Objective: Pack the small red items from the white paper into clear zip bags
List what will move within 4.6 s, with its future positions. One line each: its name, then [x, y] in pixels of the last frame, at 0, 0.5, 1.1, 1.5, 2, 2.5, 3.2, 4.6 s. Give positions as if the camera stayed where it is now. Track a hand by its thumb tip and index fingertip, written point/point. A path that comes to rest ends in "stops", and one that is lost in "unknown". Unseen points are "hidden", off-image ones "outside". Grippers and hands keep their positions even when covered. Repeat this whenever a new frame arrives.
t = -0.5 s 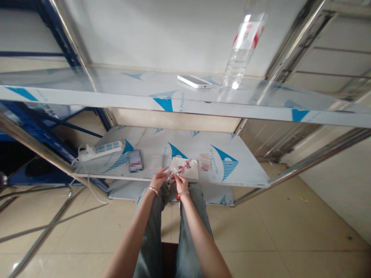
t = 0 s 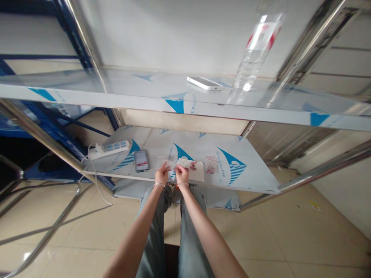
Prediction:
clear zip bag: [172, 167] [162, 163] stops
clear zip bag: [212, 165] [212, 165] [212, 165] [212, 165] [212, 165] [212, 165] [212, 167] [185, 175]
left hand: [169, 171]/[168, 162] [162, 169]/[154, 161] [163, 172]/[155, 164] [162, 170]/[155, 164] [159, 167]/[153, 162] [164, 167]/[159, 163] [170, 169]/[168, 163] [184, 175]/[185, 173]
right hand: [176, 167]/[175, 166] [166, 167]/[168, 166] [169, 167]/[169, 167] [166, 170]/[165, 166] [185, 167]/[185, 162] [206, 168]/[209, 163] [209, 172]/[208, 171] [187, 172]/[186, 181]

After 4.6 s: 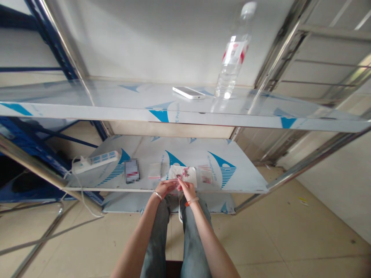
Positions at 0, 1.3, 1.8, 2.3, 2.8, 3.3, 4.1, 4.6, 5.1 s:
left hand: [176, 183]/[177, 181] [177, 185]/[176, 188] [175, 186]/[174, 190] [172, 183]/[172, 184] [175, 184]/[177, 178] [173, 183]/[178, 180] [172, 181]/[178, 180] [173, 182]/[174, 180] [176, 185]/[174, 177]
right hand: [179, 179]/[179, 189] [176, 185]/[177, 190] [177, 185]/[178, 189] [179, 184]/[180, 189] [175, 185]/[175, 190] [179, 177]/[172, 185] [183, 174]/[178, 177] [183, 174]/[177, 174] [185, 175]/[180, 173]

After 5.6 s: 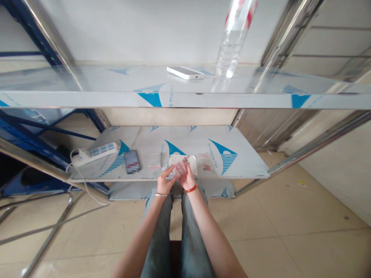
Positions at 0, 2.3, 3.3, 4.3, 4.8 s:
clear zip bag: [179, 169] [179, 170] [200, 169] [197, 167] [190, 168]
left hand: [178, 176]/[175, 167] [169, 171]/[171, 167] [180, 172]/[181, 169] [174, 164]/[183, 163] [176, 167]/[182, 167]
right hand: [187, 164]/[183, 161] [184, 165]/[181, 161] [205, 167]/[203, 162] [202, 166]/[200, 161] [192, 167]/[192, 163]

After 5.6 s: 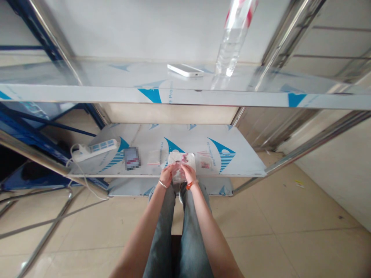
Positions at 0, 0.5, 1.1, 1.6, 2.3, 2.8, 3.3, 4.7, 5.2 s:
clear zip bag: [178, 172] [177, 172] [181, 166] [176, 169] [176, 169] [176, 170] [176, 170] [175, 167] [168, 164]
left hand: [175, 165]/[176, 164] [174, 163]/[175, 164] [182, 172]/[180, 172] [175, 166]/[174, 166] [175, 167]/[174, 168] [176, 167]/[175, 169] [178, 168]/[176, 169] [175, 167]/[173, 169] [166, 164]/[166, 164]
right hand: [181, 165]/[180, 167] [182, 164]/[180, 167] [188, 161]/[185, 162] [180, 166]/[180, 167] [182, 165]/[182, 166] [181, 165]/[181, 166] [178, 166]/[178, 167] [181, 165]/[180, 168] [173, 164]/[171, 165]

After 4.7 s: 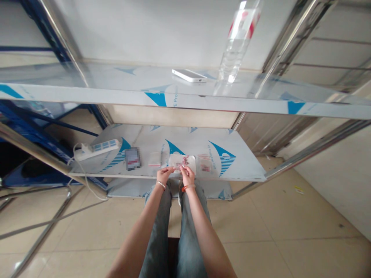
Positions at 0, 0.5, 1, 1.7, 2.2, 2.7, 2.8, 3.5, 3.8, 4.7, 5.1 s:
clear zip bag: [176, 169] [169, 165] [155, 159] stops
clear zip bag: [205, 163] [205, 163] [205, 163] [205, 163] [205, 163] [205, 163] [205, 163] [203, 162] [202, 162] [179, 169] [180, 169]
left hand: [176, 169]/[174, 171] [167, 165]/[167, 166] [152, 162]/[150, 160] [153, 165]/[152, 163] unknown
right hand: [182, 167]/[181, 170] [174, 165]/[172, 167] [161, 164]/[158, 164] [162, 165]/[160, 164] [160, 170]/[158, 165] [178, 164]/[177, 160] [183, 163]/[181, 160] [204, 167]/[204, 165] [207, 165]/[206, 162] [179, 174]/[178, 174] [186, 172]/[189, 174]

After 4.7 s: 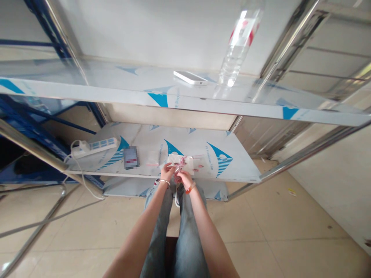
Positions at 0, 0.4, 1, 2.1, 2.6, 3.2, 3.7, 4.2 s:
left hand: [176, 166]/[173, 164] [177, 168]/[175, 168] [178, 169]/[176, 169] [179, 168]/[177, 175] [177, 169]/[176, 173] [176, 168]/[175, 174] stops
right hand: [177, 174]/[176, 174] [184, 172]/[187, 174] [179, 169]/[177, 173] [176, 172]/[176, 177] [176, 171]/[174, 175] [176, 171]/[177, 175] stops

